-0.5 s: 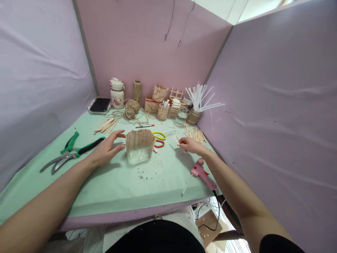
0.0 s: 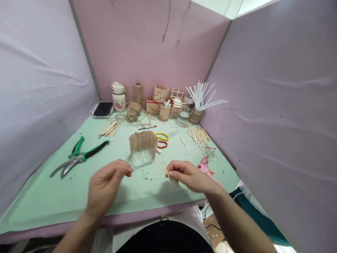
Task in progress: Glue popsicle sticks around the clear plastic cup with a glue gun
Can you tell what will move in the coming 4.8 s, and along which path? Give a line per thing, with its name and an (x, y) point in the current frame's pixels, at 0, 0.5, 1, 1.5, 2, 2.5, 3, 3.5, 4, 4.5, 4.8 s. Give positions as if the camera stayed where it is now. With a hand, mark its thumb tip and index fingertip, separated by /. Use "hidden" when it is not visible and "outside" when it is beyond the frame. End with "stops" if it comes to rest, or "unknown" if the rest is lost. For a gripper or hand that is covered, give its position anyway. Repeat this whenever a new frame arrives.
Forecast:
wooden popsicle stick: (165, 168) (146, 186) (113, 175) (115, 173) (118, 174) (112, 184) (110, 186) (123, 184) stops
pink hot glue gun: (205, 169) (205, 169) (205, 169) (204, 173) (206, 169) (160, 154) (165, 158) (169, 161) (151, 190) stops
left hand: (127, 165)/(129, 172) (138, 177)/(138, 176) (100, 174)/(97, 172) (107, 173)/(104, 170) (108, 174)/(107, 171) (109, 184)/(110, 182) (110, 185)/(112, 183) (120, 181)/(122, 178) (124, 178)/(122, 170) (139, 168)/(138, 145) (140, 167)/(138, 151)
right hand: (167, 172)/(169, 178) (154, 196)/(157, 202) (192, 200)/(193, 203) (204, 180)/(209, 174) (207, 171)/(204, 166) (174, 153)/(173, 155) unknown

